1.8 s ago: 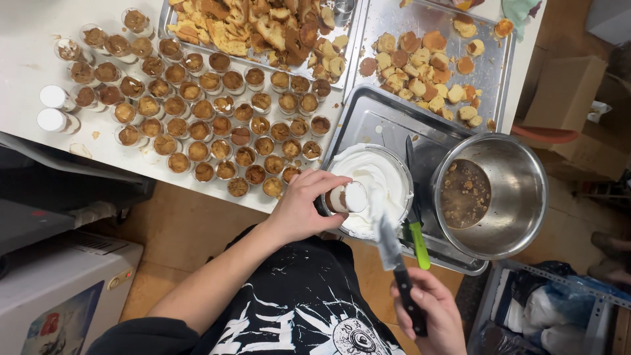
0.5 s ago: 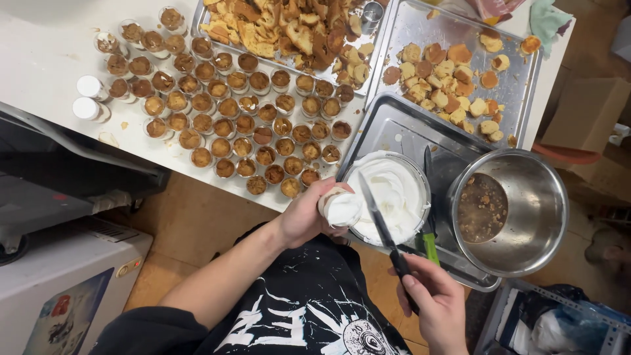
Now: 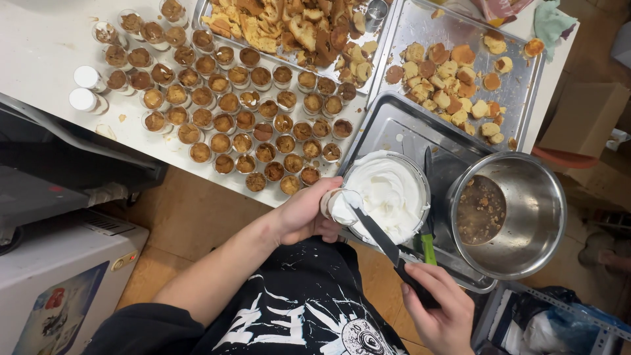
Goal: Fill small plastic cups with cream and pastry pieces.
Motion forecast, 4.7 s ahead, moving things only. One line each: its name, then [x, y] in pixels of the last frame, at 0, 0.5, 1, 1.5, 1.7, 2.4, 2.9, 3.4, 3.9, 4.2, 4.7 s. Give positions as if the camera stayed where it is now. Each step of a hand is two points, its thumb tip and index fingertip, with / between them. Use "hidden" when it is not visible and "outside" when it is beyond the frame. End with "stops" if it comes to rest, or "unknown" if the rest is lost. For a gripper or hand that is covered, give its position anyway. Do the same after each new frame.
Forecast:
small plastic cup of cream and pastry: [341, 205] [346, 214] [349, 225] [349, 227] [346, 228] [350, 229] [320, 194] [345, 196] [333, 208] [329, 222] [331, 216]
black-handled knife: [392, 254] [409, 266] [418, 273] [422, 275] [427, 273] [391, 278] [412, 256] [394, 289] [395, 259] [375, 250] [379, 248]
left hand: [339, 177]/[338, 210] [347, 188]/[338, 222] [352, 201]/[338, 234] [353, 203]/[339, 237] [352, 204]/[339, 237] [355, 206]/[342, 235] [305, 182]/[325, 197] [335, 204]/[349, 186] [318, 188]/[341, 204] [324, 194]/[322, 232] [323, 191]/[328, 223]
right hand: [405, 284]/[412, 266] [424, 292]/[428, 274] [437, 298]/[436, 283] [443, 298]/[439, 284] [446, 300]/[447, 284] [419, 304]/[415, 284] [413, 281]/[420, 268] [388, 312]/[396, 299] [409, 291]/[407, 268] [394, 277]/[385, 254] [399, 277]/[388, 257]

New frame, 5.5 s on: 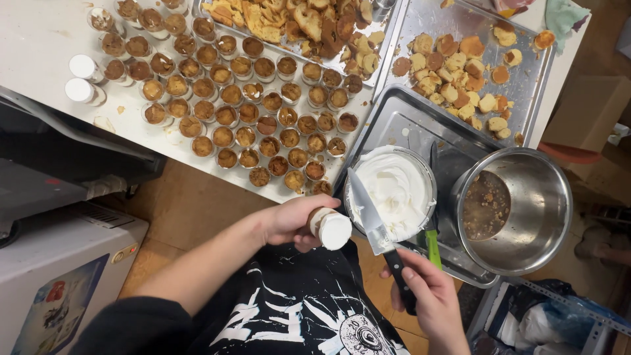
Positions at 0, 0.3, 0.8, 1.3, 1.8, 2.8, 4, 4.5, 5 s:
small plastic cup of cream and pastry: [331, 228] [327, 233] [346, 191] [337, 200] [336, 200] [337, 199] [360, 226] [407, 244] [433, 257]
black-handled knife: [385, 246] [374, 254] [399, 239] [374, 232] [379, 229] [366, 251] [428, 237] [465, 273] [470, 262]
left hand: [336, 199]/[326, 234] [336, 215]/[317, 238] [338, 202]/[347, 180] [342, 213]/[330, 180] [341, 210]/[330, 181] [343, 210]/[339, 182] [369, 240]/[358, 210] [414, 259]/[407, 228] [422, 266]/[435, 245]
right hand: [408, 272]/[396, 252] [402, 280]/[388, 260] [413, 276]/[407, 252] [388, 260]/[379, 241] [392, 261]/[386, 240] [385, 287]/[379, 263] [429, 259]/[436, 245] [466, 303]/[472, 286] [490, 294]/[476, 271]

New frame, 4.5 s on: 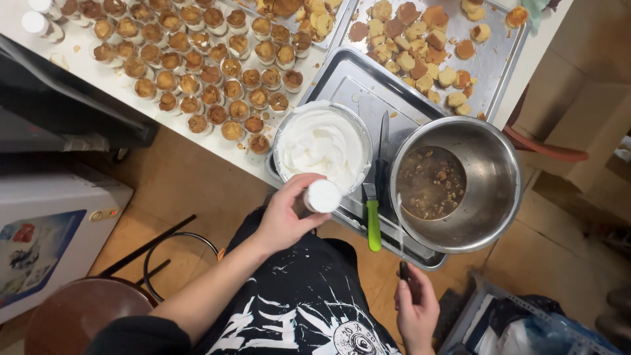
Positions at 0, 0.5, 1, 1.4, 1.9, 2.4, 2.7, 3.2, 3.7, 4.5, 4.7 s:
small plastic cup of cream and pastry: [320, 197] [330, 201] [325, 199] [326, 201] [325, 195] [350, 196] [351, 199] [342, 204] [345, 212] [346, 208] [350, 207]
black-handled knife: [402, 251] [389, 225] [362, 229] [362, 235] [371, 232] [385, 222] [381, 224] [392, 222] [394, 227] [363, 241] [360, 252]
left hand: [327, 214]/[321, 180] [313, 205]/[337, 192] [298, 184]/[324, 186] [301, 194]/[322, 182] [308, 204]/[314, 176] [346, 218]/[323, 176] [349, 216]/[327, 174] [345, 220]/[344, 179] [342, 234]/[355, 187] [352, 227]/[353, 168] [358, 228]/[359, 174]
right hand: [400, 282]/[408, 266] [404, 259]/[395, 235] [382, 258]/[371, 236] [384, 260]/[368, 242] [390, 260]/[372, 241] [401, 253]/[383, 236] [397, 258]/[382, 238] [409, 255]/[398, 233] [414, 260]/[406, 236] [382, 277]/[380, 253] [382, 286]/[373, 261]

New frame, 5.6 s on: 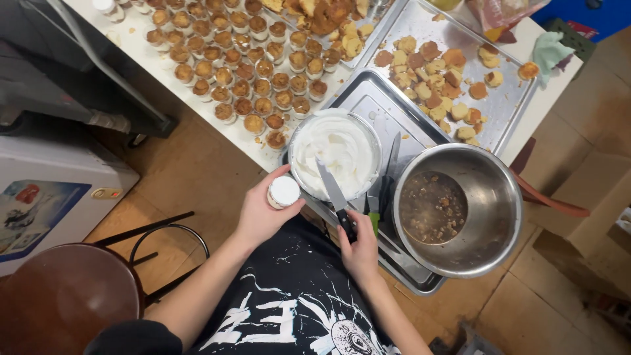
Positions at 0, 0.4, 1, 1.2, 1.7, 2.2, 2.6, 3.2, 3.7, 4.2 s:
small plastic cup of cream and pastry: [283, 192] [283, 197] [291, 201] [292, 200] [325, 205] [319, 205] [320, 213] [330, 216] [339, 225] [339, 218]
black-handled knife: [338, 202] [356, 220] [351, 240] [361, 242] [376, 265] [381, 266] [395, 274] [399, 262] [373, 249] [374, 259]
left hand: [302, 202]/[291, 167] [302, 208]/[292, 172] [307, 210]/[298, 174] [309, 208]/[298, 173] [333, 224]/[337, 173] [331, 224]/[334, 175] [334, 232]/[342, 183] [342, 234]/[351, 187] [340, 244]/[358, 189] [342, 241]/[354, 185]
right hand: [340, 227]/[349, 211] [359, 239]/[365, 223] [367, 258]/[362, 248] [380, 265]/[368, 252] [388, 297]/[394, 278] [391, 300]/[398, 280] [405, 306]/[410, 287] [410, 302]/[415, 281] [383, 283]/[386, 259] [388, 298]/[383, 274]

